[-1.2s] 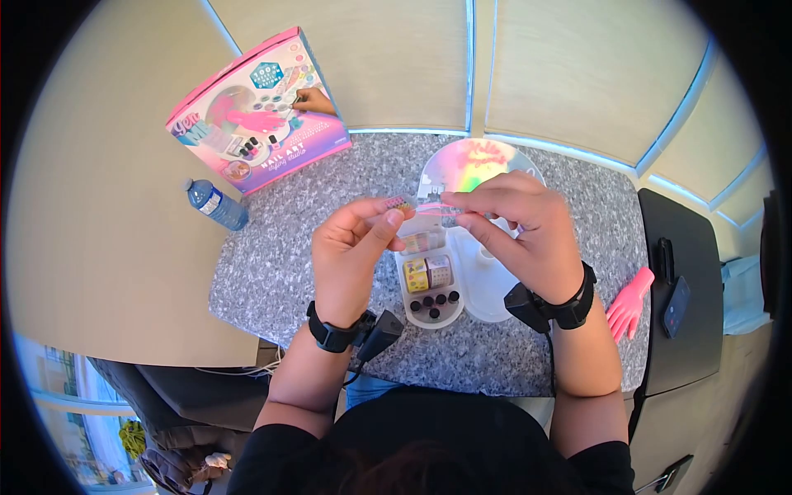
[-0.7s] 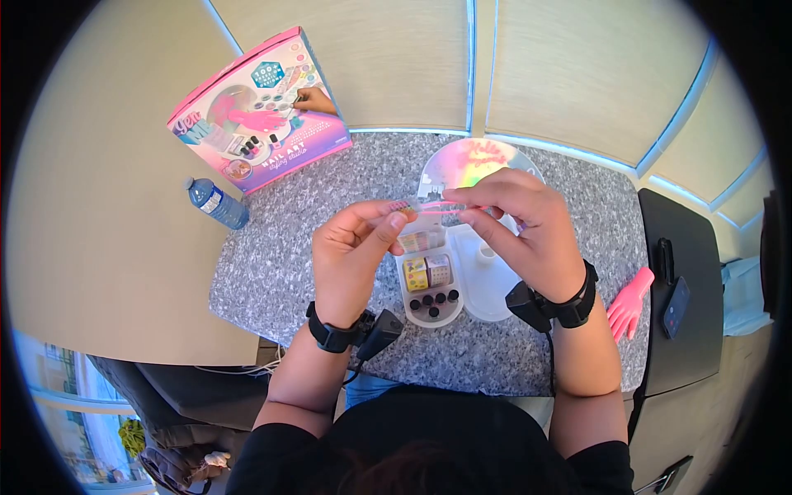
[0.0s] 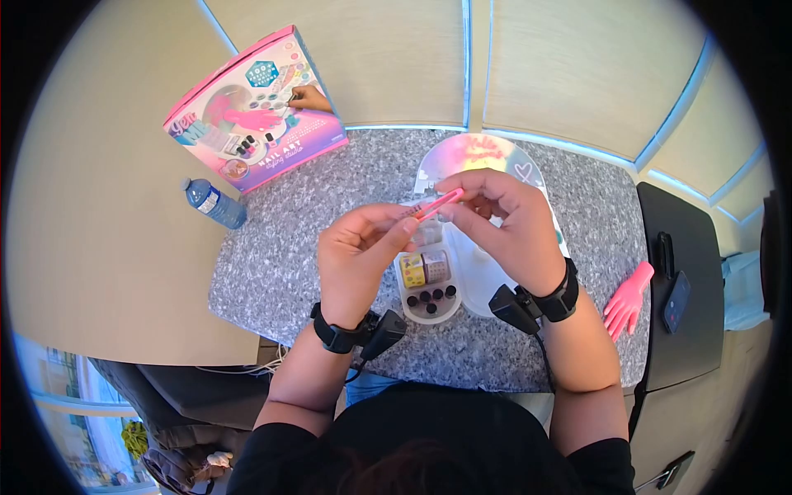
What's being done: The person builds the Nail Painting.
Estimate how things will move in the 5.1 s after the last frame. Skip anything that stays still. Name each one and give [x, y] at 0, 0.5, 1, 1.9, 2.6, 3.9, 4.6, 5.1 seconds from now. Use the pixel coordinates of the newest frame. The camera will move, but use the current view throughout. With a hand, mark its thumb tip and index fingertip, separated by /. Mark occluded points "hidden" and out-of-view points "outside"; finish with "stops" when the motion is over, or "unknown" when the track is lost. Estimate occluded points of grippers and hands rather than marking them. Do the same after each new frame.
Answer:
small pink nail tool: [438, 204] [449, 224] [438, 236] [446, 207] stops
pink practice hand: [627, 301] [627, 301] [627, 301] [610, 267] [492, 239] [485, 239] stops
white nail studio tray: [476, 270] [476, 270] [476, 270] [476, 270] [476, 270] [479, 254] [481, 248] [481, 248]
left hand: [407, 221]/[407, 207] [397, 239]/[398, 219] [381, 214]/[383, 204] [343, 188]/[370, 193] [360, 191]/[389, 205] [345, 165]/[382, 165] [388, 139]/[410, 151] [407, 176]/[414, 163]
right hand: [449, 213]/[440, 193] [453, 228]/[451, 220] [448, 240]/[450, 226] [609, 287]/[618, 257] [486, 284]/[494, 233] [469, 280]/[486, 228] [579, 162]/[553, 168] [559, 172]/[547, 173]

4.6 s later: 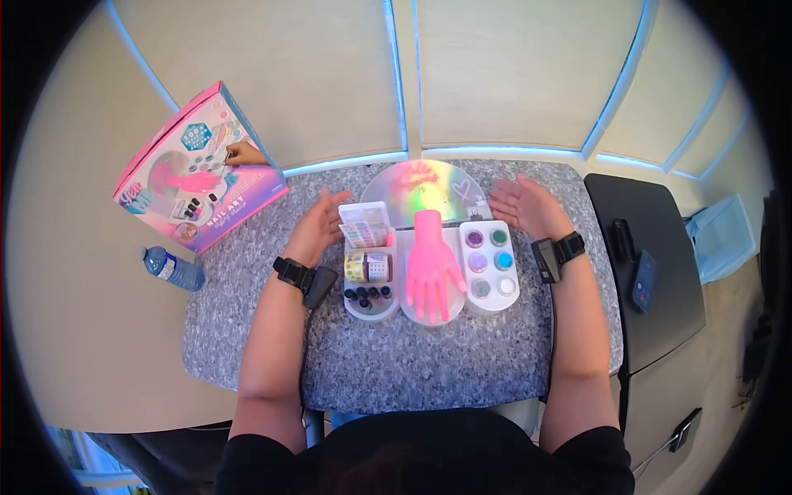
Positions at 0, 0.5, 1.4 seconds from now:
holographic semicircular backdrop: [423, 189] [416, 187] [434, 203]
left hand: [323, 185]/[348, 191] [349, 216]/[354, 201] [350, 222]/[361, 211]
right hand: [517, 171]/[493, 180] [498, 184]/[488, 187] [507, 215]/[502, 217]

